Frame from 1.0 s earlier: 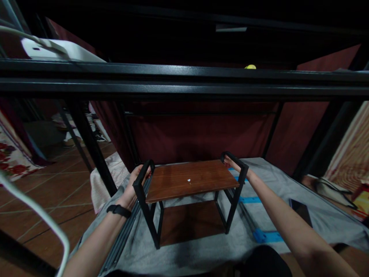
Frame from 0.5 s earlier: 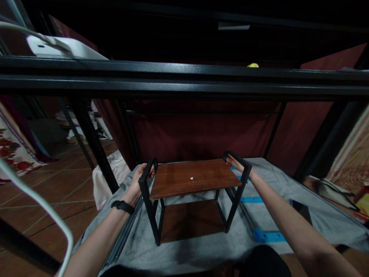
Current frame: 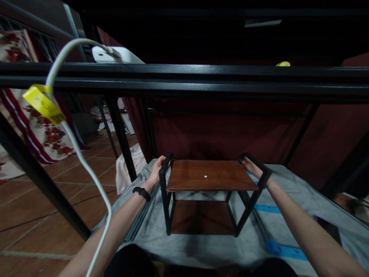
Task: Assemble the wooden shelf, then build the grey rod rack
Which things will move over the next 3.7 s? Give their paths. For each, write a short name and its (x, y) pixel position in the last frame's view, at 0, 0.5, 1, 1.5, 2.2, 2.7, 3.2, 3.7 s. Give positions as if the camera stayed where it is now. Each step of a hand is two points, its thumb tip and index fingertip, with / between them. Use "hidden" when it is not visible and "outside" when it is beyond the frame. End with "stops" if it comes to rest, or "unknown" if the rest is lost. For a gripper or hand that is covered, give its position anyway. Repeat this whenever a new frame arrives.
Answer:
right hand: (241, 160)/(243, 165) (241, 159)/(244, 166) (239, 160)/(243, 166) (255, 177)/(249, 178) (262, 187)/(258, 186) (262, 187)/(257, 189) (263, 188)/(259, 191) (263, 188)/(261, 191)

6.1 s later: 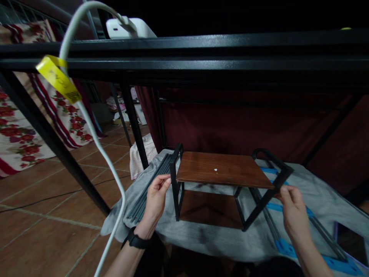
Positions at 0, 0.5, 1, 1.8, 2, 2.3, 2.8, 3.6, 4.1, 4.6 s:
left hand: (171, 180)/(170, 177) (173, 181)/(170, 177) (172, 181)/(170, 178) (170, 179)/(169, 175) (173, 180)/(171, 175) (173, 178)/(171, 173) (174, 178)/(170, 176) (172, 181)/(170, 177) (170, 179)/(170, 177) (166, 185)/(167, 178)
right hand: (283, 189)/(277, 189) (283, 188)/(279, 189) (283, 189)/(278, 189) (282, 189)/(278, 183) (274, 187)/(275, 180) (270, 185)/(273, 181) (269, 186)/(272, 182) (268, 188)/(273, 182) (272, 188)/(275, 179) (282, 190)/(281, 180)

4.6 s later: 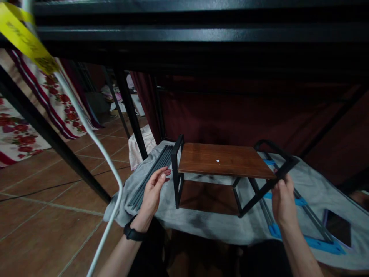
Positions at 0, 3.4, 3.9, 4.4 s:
left hand: (165, 175)/(166, 169) (178, 189)/(176, 183) (177, 190)/(175, 181) (177, 192)/(172, 178)

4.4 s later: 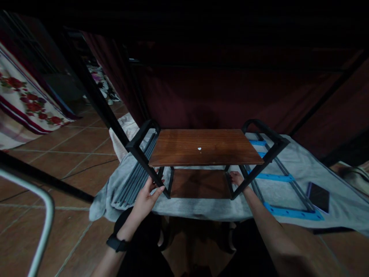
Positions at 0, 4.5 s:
left hand: (163, 187)/(158, 171) (169, 171)/(167, 170)

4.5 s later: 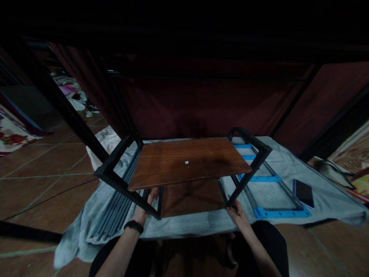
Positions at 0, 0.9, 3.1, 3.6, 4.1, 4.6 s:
two-tier wooden shelf with black metal frame: (188, 173) (196, 171) (186, 171) (188, 170) (193, 169) (193, 170)
left hand: (158, 188)/(156, 186) (159, 202)/(156, 206) (157, 217)/(155, 218) (158, 218)/(155, 219) (161, 217)/(156, 217) (159, 219)/(156, 217)

